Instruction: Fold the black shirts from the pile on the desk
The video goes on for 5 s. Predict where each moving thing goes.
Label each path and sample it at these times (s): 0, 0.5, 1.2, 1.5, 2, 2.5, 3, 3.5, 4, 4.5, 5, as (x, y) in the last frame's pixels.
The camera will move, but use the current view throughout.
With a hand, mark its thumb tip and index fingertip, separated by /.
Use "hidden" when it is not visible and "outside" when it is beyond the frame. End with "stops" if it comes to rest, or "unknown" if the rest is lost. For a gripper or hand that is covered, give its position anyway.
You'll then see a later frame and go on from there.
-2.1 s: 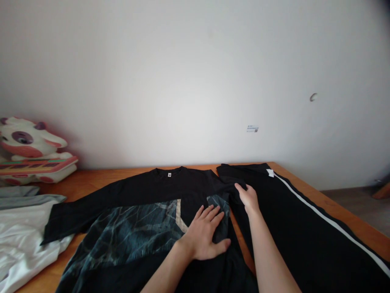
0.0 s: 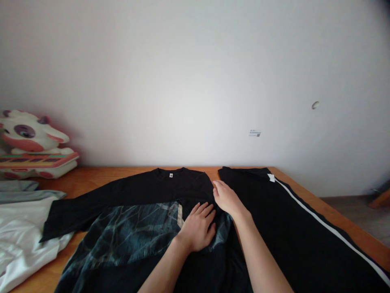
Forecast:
black T-shirt with marbled chest band: (158, 234) (159, 232) (154, 233) (154, 236) (154, 235) (169, 239) (177, 241) (167, 241) (159, 243) (159, 243) (147, 250)
left hand: (216, 226)/(223, 214) (221, 235)/(230, 223) (206, 218)/(195, 195) (206, 226)/(187, 196) (207, 229)/(182, 196) (197, 212)/(182, 197) (191, 205)/(190, 195) (169, 191)/(169, 185) (155, 191)/(157, 185) (95, 204)/(107, 192) (24, 234)/(47, 222)
right hand: (215, 188)/(211, 181) (192, 184)/(197, 176) (201, 197)/(204, 188) (200, 201)/(206, 192) (193, 185)/(200, 178) (188, 196)/(193, 188) (197, 211)/(203, 197) (179, 201)/(186, 191) (180, 191)/(182, 183) (200, 193)/(194, 190) (199, 194)/(193, 191)

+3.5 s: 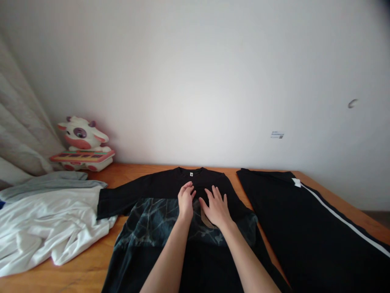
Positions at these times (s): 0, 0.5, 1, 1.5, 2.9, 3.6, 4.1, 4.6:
black T-shirt with marbled chest band: (194, 231) (186, 232) (186, 232) (178, 236) (187, 235) stops
left hand: (191, 187)/(191, 182) (180, 186)/(180, 181) (133, 193)/(142, 184) (87, 211)/(102, 203) (169, 205)/(168, 201) (168, 197)/(173, 195) (174, 201)/(176, 202) (177, 209)/(170, 194)
right hand: (201, 197)/(206, 189) (204, 188)/(204, 181) (221, 191)/(215, 188) (220, 192)/(214, 189) (213, 189)/(209, 189) (192, 190)/(189, 186) (183, 189)/(185, 183) (185, 193)/(186, 187)

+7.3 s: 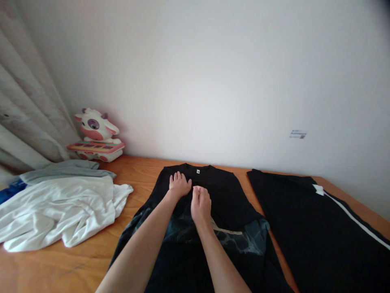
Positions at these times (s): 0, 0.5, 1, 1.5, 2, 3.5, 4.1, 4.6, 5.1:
black T-shirt with marbled chest band: (191, 230) (193, 231) (194, 229) (194, 231) (193, 231) (198, 235) (195, 229) (194, 227) (192, 226)
left hand: (189, 179)/(181, 173) (201, 188)/(198, 180) (203, 190)/(204, 190) (204, 186)/(200, 187) (201, 187)/(193, 179) (208, 192)/(204, 183) (204, 188)/(201, 179) (204, 185)/(200, 176) (198, 184)/(198, 180)
right hand: (196, 188)/(192, 189) (209, 186)/(199, 198) (205, 183)/(195, 196) (211, 192)/(209, 194) (213, 194)/(213, 189) (211, 199)/(214, 190) (206, 193)/(209, 184) stops

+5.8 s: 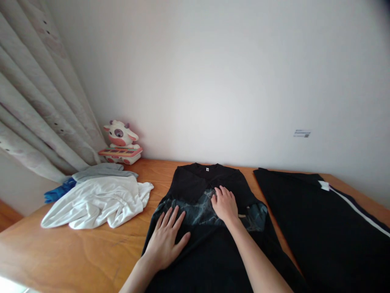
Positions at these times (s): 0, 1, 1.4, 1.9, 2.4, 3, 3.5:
black T-shirt with marbled chest band: (203, 223) (210, 232) (215, 229) (210, 232) (212, 237) (212, 226) (215, 229)
left hand: (188, 234)/(186, 212) (218, 205)/(215, 194) (219, 239)/(216, 217) unknown
right hand: (215, 195)/(216, 189) (233, 232)/(236, 216) (235, 230)/(244, 215) outside/(260, 281) unknown

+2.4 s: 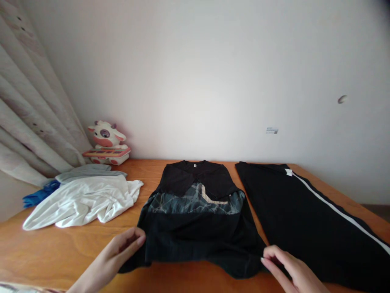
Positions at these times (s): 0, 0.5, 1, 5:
black T-shirt with marbled chest band: (195, 216) (196, 209) (197, 208) (196, 228)
left hand: (146, 239)/(144, 246) (155, 232)/(150, 217) (139, 205)/(138, 206) (123, 227)/(121, 227)

